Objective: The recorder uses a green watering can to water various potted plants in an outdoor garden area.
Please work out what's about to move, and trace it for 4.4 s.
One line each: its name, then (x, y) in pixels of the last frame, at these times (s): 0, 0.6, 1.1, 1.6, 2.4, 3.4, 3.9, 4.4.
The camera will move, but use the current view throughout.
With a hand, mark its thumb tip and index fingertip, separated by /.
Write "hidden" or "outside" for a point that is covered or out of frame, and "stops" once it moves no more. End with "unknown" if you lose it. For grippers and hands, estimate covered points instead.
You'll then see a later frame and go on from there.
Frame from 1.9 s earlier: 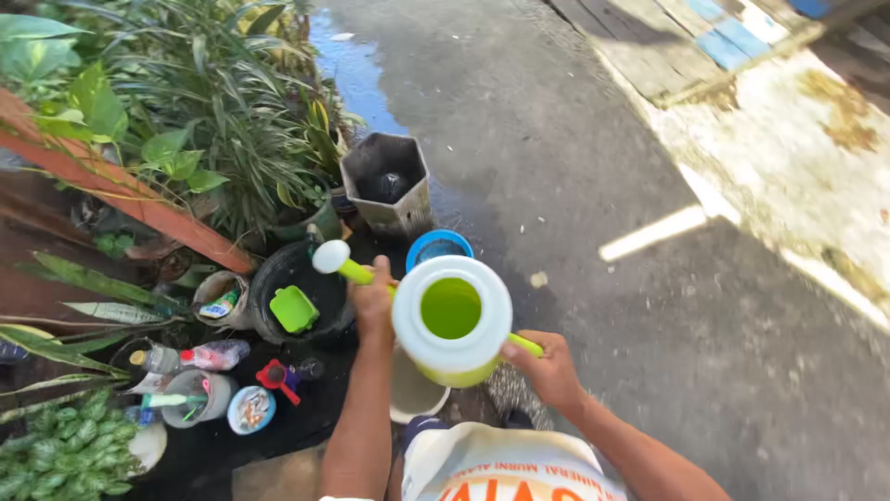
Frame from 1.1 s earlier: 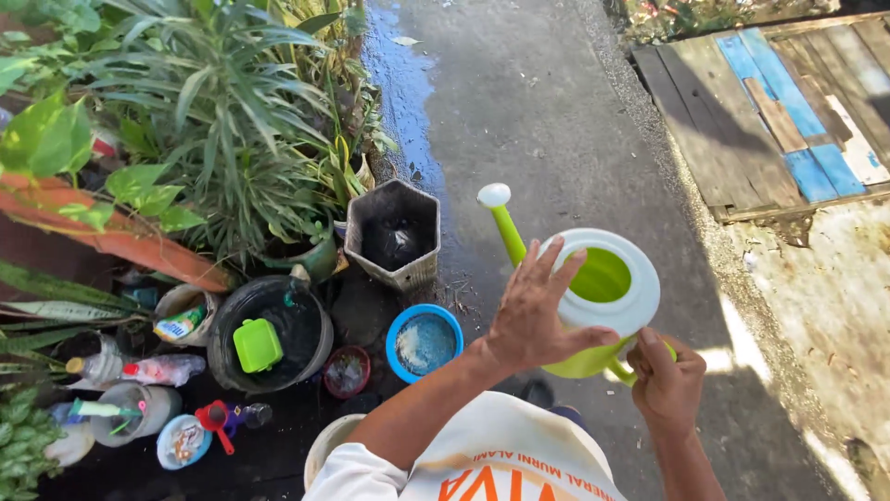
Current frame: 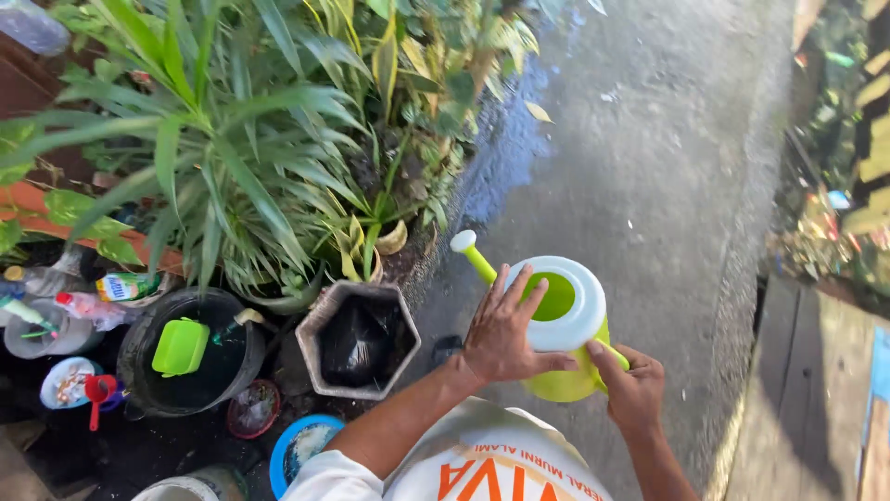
green watering can with white top: (556, 327) (548, 250) (563, 273) (547, 250) (557, 184) (466, 267) (413, 294) (408, 304)
left hand: (572, 366)/(541, 277) (570, 282)/(537, 213) (575, 315)/(554, 244) (479, 212)/(468, 204) (470, 139)/(465, 135) (384, 202)/(384, 199) (344, 227)/(352, 227) (328, 236)/(328, 228)
right hand: (597, 348)/(589, 355) (591, 271)/(591, 291) (599, 295)/(607, 319) (587, 251)/(588, 270) (602, 174)/(597, 184) (495, 266)/(503, 284) (426, 296)/(431, 307) (451, 315)/(456, 328)

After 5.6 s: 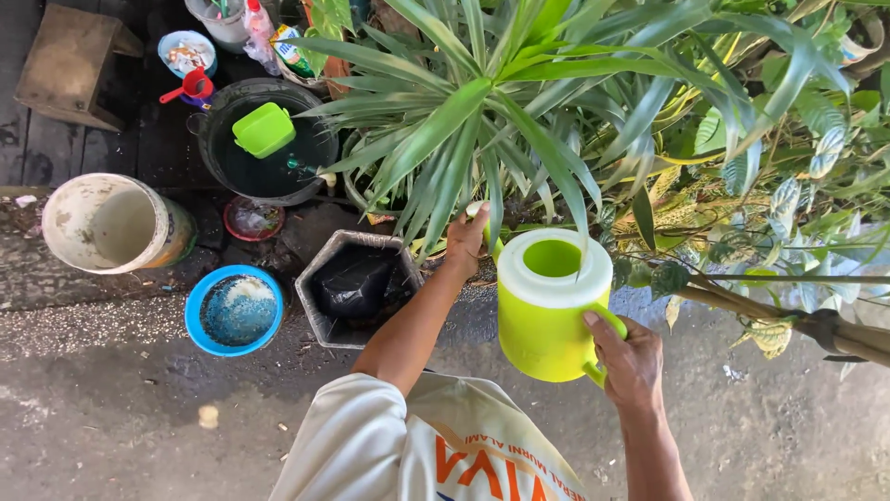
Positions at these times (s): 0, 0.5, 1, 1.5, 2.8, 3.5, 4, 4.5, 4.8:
green watering can with white top: (552, 305) (570, 342) (538, 389) (494, 395) (450, 327) (299, 353) (147, 317) outside outside
left hand: (487, 206)/(483, 207) (528, 232)/(522, 224) (500, 268)/(490, 247) (459, 268)/(455, 252) (449, 211)/(450, 198) (252, 217)/(263, 193) (45, 181)/(67, 156) outside outside
right hand: (591, 318)/(593, 339) (611, 386)/(608, 398) (579, 439)/(575, 452) (528, 439)/(525, 456) (465, 378)/(460, 389) (338, 411)/(334, 427) (207, 369)/(202, 374) outside/(0, 260) outside

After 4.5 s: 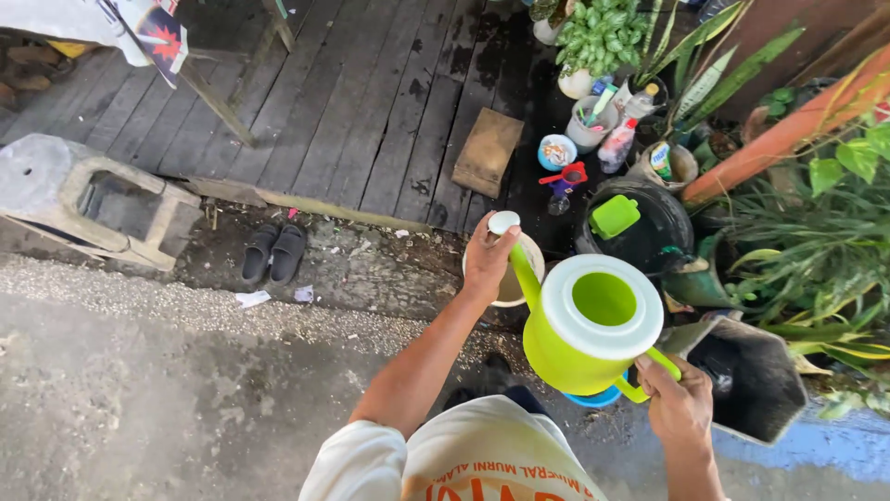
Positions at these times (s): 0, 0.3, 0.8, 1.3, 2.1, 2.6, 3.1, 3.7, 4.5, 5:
green watering can with white top: (592, 324) (535, 229) (504, 89) outside outside outside outside outside outside outside
left hand: (516, 231)/(507, 214) (460, 158)/(450, 148) (440, 28)/(438, 30) outside outside outside outside outside outside outside
right hand: (646, 361)/(640, 367) (580, 254)/(583, 272) (535, 104)/(531, 115) (521, 10)/(520, 22) outside outside outside outside outside outside

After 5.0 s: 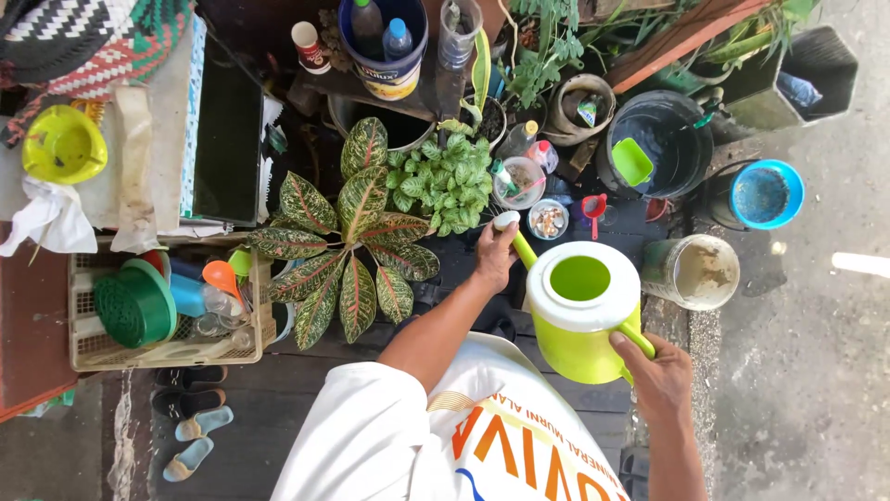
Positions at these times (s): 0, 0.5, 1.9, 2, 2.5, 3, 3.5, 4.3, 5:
green watering can with white top: (584, 310) (606, 327) (590, 296) (602, 301) (683, 336) (723, 355) (725, 299) (679, 243) (744, 262)
left hand: (514, 225)/(510, 218) (548, 228)/(543, 209) (615, 332)/(596, 280) (626, 344)/(609, 290) (701, 365)/(710, 300) (665, 234)/(659, 229) (661, 188)/(650, 184) (614, 151)/(605, 149) (674, 159)/(663, 153)
right hand: (619, 339)/(617, 339) (647, 372)/(642, 374) (626, 324)/(625, 330) (635, 335)/(633, 343) (716, 381)/(710, 380) (775, 404)/(766, 404) (779, 332)/(770, 340) (720, 277)/(717, 285) (799, 293)/(790, 292)

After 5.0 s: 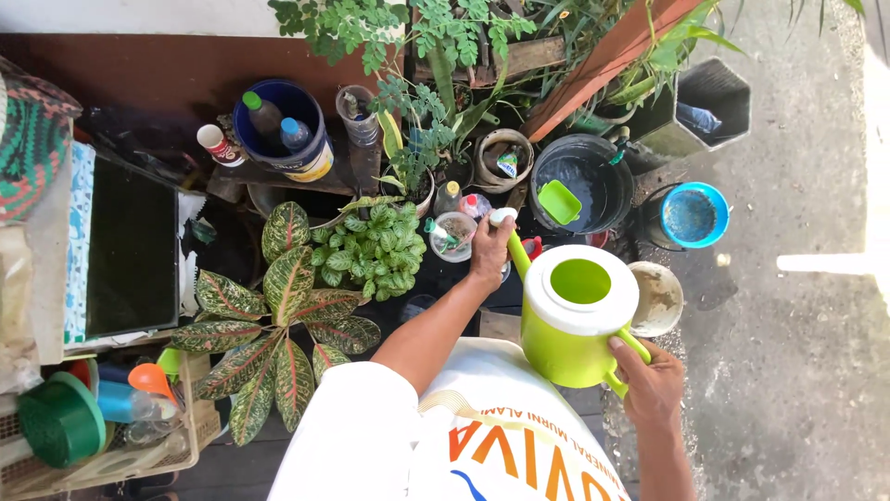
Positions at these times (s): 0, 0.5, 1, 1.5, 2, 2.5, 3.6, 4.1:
green watering can with white top: (577, 315) (558, 301) (586, 298) (652, 336) (675, 332) (624, 281) (697, 249) (690, 233)
left hand: (509, 219)/(504, 210) (486, 217)/(488, 216) (516, 207)/(512, 200) (587, 229)/(577, 217) (604, 227)/(594, 218) (559, 195)/(557, 195) (632, 154)/(622, 145) (613, 145)/(605, 140)
right hand: (617, 345)/(612, 343) (592, 316)/(589, 322) (629, 331)/(628, 338) (696, 376)/(693, 378) (727, 365)/(723, 367) (664, 299)/(657, 299) (748, 281)/(742, 284) (741, 250)/(734, 255)

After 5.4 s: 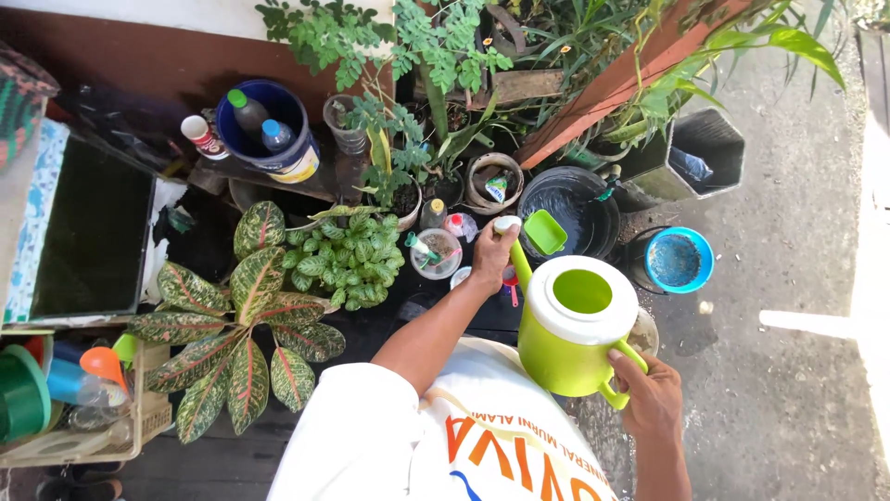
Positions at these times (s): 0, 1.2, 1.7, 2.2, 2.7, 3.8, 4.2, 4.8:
green watering can with white top: (577, 324) (543, 306) (557, 315) (540, 309) (540, 305) (547, 310) (526, 304) (555, 301)
left hand: (515, 228)/(512, 220) (473, 214)/(467, 206) (486, 221)/(479, 212) (467, 228)/(467, 223) (465, 224)/(463, 221) (476, 223)/(473, 217) (453, 225)/(455, 222) (487, 210)/(482, 203)
right hand: (615, 358)/(612, 358) (580, 340)/(581, 342) (595, 349)/(594, 348) (571, 332)/(571, 339) (573, 330)/(575, 340) (582, 336)/(580, 341) (554, 323)/(554, 326) (595, 334)/(593, 335)

